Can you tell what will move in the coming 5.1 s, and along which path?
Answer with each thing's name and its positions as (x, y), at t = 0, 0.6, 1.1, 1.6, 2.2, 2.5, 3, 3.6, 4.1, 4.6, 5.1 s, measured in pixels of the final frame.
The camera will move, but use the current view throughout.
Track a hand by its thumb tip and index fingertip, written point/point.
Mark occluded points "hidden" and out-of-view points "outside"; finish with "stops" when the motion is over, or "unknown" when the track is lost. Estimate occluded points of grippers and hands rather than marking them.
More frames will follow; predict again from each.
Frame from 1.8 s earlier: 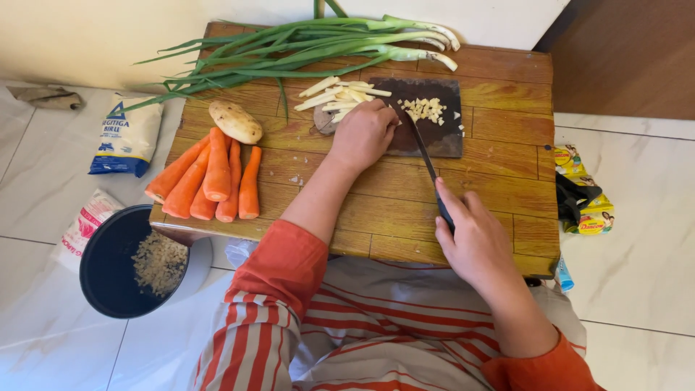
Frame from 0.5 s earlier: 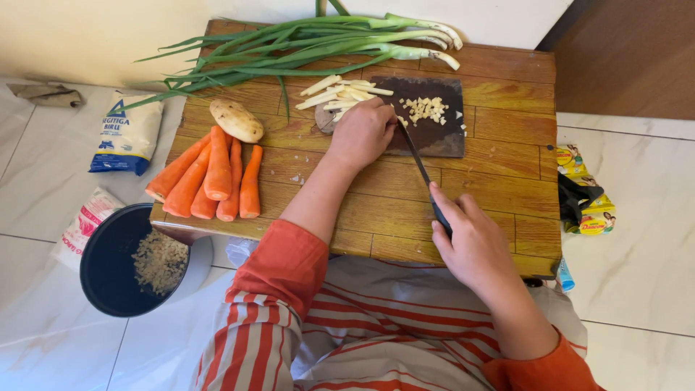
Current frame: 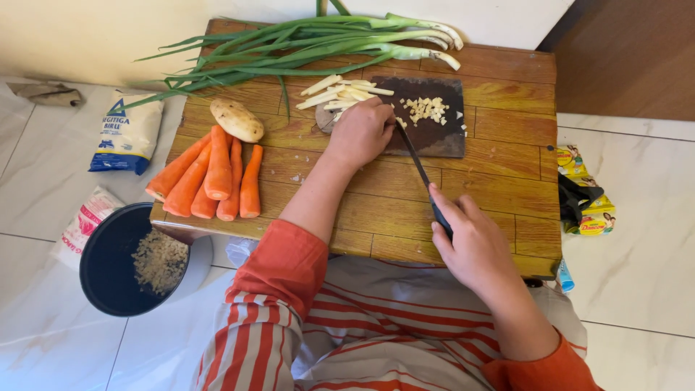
black-handled kitchen knife: (426, 178) (423, 179) (422, 179) (422, 179) (422, 179) (420, 177) (428, 177) (424, 175) (418, 177) (412, 172) (416, 177)
right hand: (436, 228)/(430, 188) (434, 228)/(429, 188) (434, 228)/(427, 188) (435, 227)/(427, 189) (435, 228)/(428, 189) (431, 225)/(424, 186) (438, 225)/(433, 185) (435, 221)/(428, 184) (431, 223)/(424, 186) (421, 225)/(416, 186) (426, 226)/(421, 188)

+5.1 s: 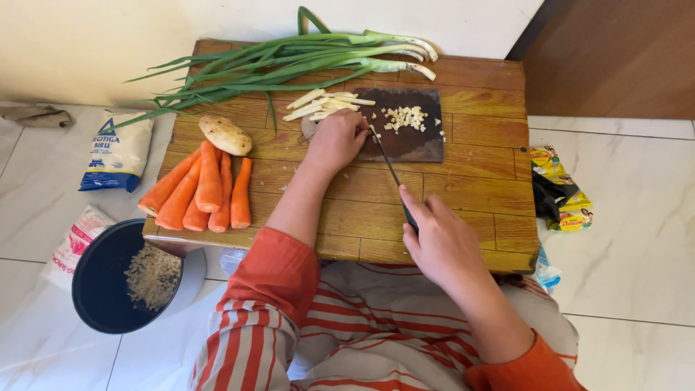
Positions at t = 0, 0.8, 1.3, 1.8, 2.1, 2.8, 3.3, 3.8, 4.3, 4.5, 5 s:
black-handled kitchen knife: (396, 181) (404, 172) (427, 183) (416, 175) (423, 174) (406, 177) (404, 177) (406, 182) (402, 181) (399, 177) (406, 182)
left hand: (364, 133)/(364, 130) (346, 110)/(345, 108) (351, 131)/(349, 119) (351, 134)/(351, 121) (360, 134)/(365, 121) (372, 134)/(371, 129) stops
right hand: (408, 228)/(402, 191) (412, 218)/(408, 176) (439, 228)/(433, 189) (426, 213)/(422, 180) (433, 213)/(431, 178) (415, 220)/(411, 186) (413, 218)/(409, 185) (417, 226)/(411, 191) (414, 226)/(410, 191) (409, 220)/(406, 186) (419, 225)/(412, 190)

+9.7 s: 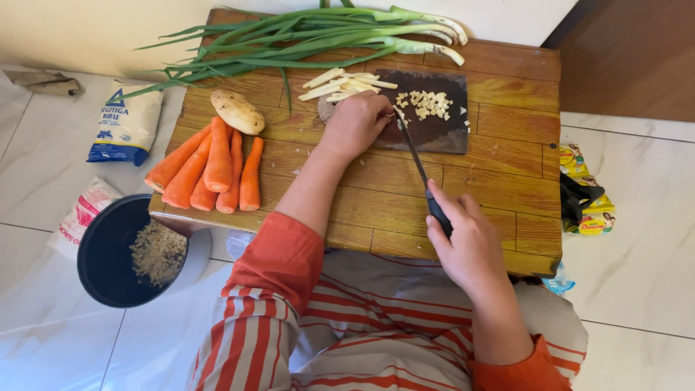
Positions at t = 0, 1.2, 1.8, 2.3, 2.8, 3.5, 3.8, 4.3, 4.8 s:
left hand: (386, 120)/(388, 114) (382, 119)/(385, 113) (382, 119)/(382, 113) (380, 118)/(381, 112) (382, 119)/(382, 113) (386, 118)/(384, 113) (388, 117)/(384, 113) (369, 100)/(369, 98) (365, 105)/(365, 106)

